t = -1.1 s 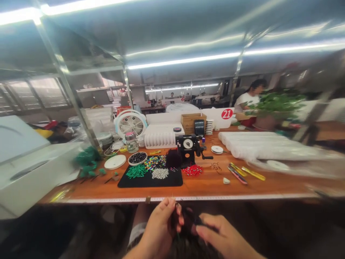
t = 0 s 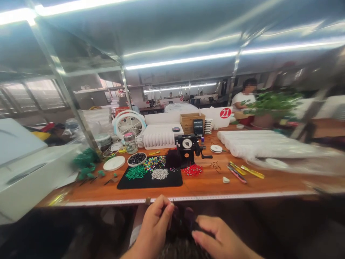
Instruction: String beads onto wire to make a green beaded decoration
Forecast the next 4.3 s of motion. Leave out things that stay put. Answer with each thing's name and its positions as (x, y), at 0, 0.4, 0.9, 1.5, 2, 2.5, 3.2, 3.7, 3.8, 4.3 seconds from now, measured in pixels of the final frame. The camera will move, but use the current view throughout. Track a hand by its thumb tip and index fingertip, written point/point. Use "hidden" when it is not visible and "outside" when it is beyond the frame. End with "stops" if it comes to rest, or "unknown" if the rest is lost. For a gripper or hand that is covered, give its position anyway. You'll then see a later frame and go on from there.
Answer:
blue-handled pliers: (195, 226) (198, 233) (199, 224) (197, 226) (196, 227) (196, 227) (194, 232) (193, 234) (194, 235) (200, 244)
thin metal wire pin: (173, 202) (175, 206) (175, 205) (174, 206) (174, 206) (174, 205) (174, 206) (174, 207) (175, 207) (175, 217)
left hand: (174, 203)/(170, 216) (175, 207)/(169, 221) (178, 207)/(170, 220) (177, 207)/(170, 222) (179, 211)/(169, 223) (178, 212)/(169, 223) (177, 211)/(170, 224) (178, 212)/(171, 223) (178, 212)/(171, 224) (174, 216)/(168, 233)
right hand: (193, 233)/(202, 246) (197, 241)/(199, 253) (202, 233)/(199, 237) (196, 234)/(194, 244) (197, 234)/(202, 248) (195, 236)/(197, 249) (193, 240)/(198, 256) (197, 243)/outside (196, 244)/outside (200, 256)/outside

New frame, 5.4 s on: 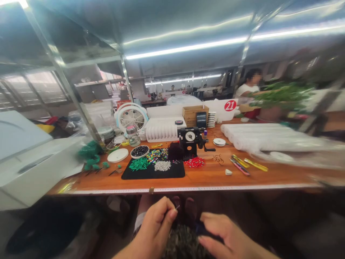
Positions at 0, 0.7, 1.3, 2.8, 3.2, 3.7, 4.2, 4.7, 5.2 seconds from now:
blue-handled pliers: (201, 228) (199, 219) (199, 222) (271, 155) (281, 162) stops
thin metal wire pin: (177, 207) (175, 200) (174, 200) hidden (195, 190) (191, 187) hidden hidden hidden
pink utility knife: (240, 167) (240, 167) (240, 167) (240, 167) (240, 167) (240, 167) (240, 167) (237, 156) (225, 169)
left hand: (174, 208)/(170, 223) (177, 202)/(169, 218) (174, 202)/(169, 217) (198, 187)/(193, 189) (199, 194)/(192, 201) (196, 193)/(192, 198) (206, 188)/(199, 194) (201, 167)/(196, 169) (215, 156)/(207, 163)
right hand: (201, 240)/(206, 252) (203, 228)/(203, 235) (199, 230)/(202, 243) (267, 157)/(274, 159) (196, 203)/(199, 204) (208, 211)/(212, 214) (233, 165)/(233, 165) (239, 161)/(235, 164) (226, 163)/(220, 180)

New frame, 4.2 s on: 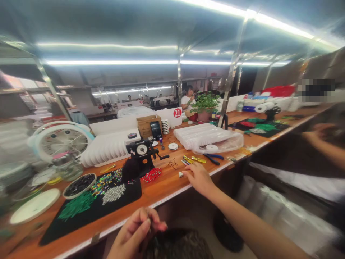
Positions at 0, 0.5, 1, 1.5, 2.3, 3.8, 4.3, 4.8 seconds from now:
pink utility knife: (185, 163) (185, 164) (173, 184) (175, 170) hidden (188, 168) stops
left hand: (152, 221)/(148, 229) (153, 190)/(148, 195) (164, 174)/(159, 183) (171, 167)/(166, 173) (172, 160)/(171, 162) (161, 232)/(161, 233) (155, 219)/(152, 226) (157, 218)/(152, 225)
right hand: (185, 174)/(185, 173) (188, 168)/(187, 171) (174, 178)/(174, 196) (176, 169)/(177, 184) (185, 162)/(185, 170) unknown

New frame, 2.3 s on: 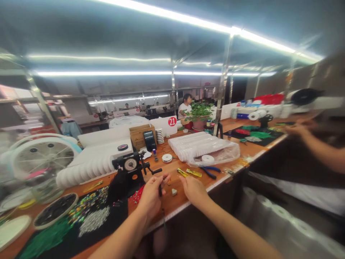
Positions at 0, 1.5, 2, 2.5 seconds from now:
left hand: (164, 177)/(163, 180) outside (145, 250)/outside (147, 249)/(141, 258)

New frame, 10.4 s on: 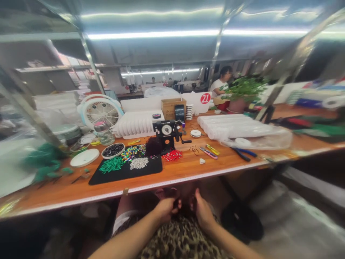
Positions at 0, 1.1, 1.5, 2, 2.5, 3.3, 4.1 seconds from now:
thin metal wire pin: hidden (167, 186) (161, 193) (162, 197) (163, 197) (165, 199) (167, 202)
left hand: (184, 191)/(183, 200) (170, 186)/(164, 197) (165, 196)/(161, 207) (166, 202)/(162, 211) (166, 201)/(162, 210) (168, 202)/(162, 215) (169, 205)/(164, 218)
right hand: (200, 193)/(192, 205) (175, 216)/(170, 224) (192, 197)/(187, 219) (183, 192)/(192, 216) (185, 191)/(193, 215) (176, 209)/(173, 200) (175, 212)/(169, 216)

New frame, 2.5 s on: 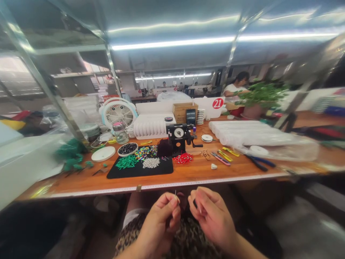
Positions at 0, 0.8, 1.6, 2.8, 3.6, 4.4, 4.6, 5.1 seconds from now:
thin metal wire pin: (176, 194) (178, 196) (179, 199) (174, 194) (179, 194) (135, 182) (111, 168) hidden
left hand: (180, 198)/(175, 206) (182, 199)/(175, 210) (182, 202)/(176, 214) (174, 195)/(169, 206) (179, 198)/(182, 200) (132, 182)/(133, 187) (114, 172)/(115, 174) (163, 168)/(165, 169)
right hand: (198, 190)/(206, 214) (188, 207)/(184, 199) (187, 210)/(181, 213) (188, 206)/(192, 215) (177, 203)/(176, 206) (182, 199)/(186, 210) (179, 205)/(184, 217) (178, 206)/(180, 218)

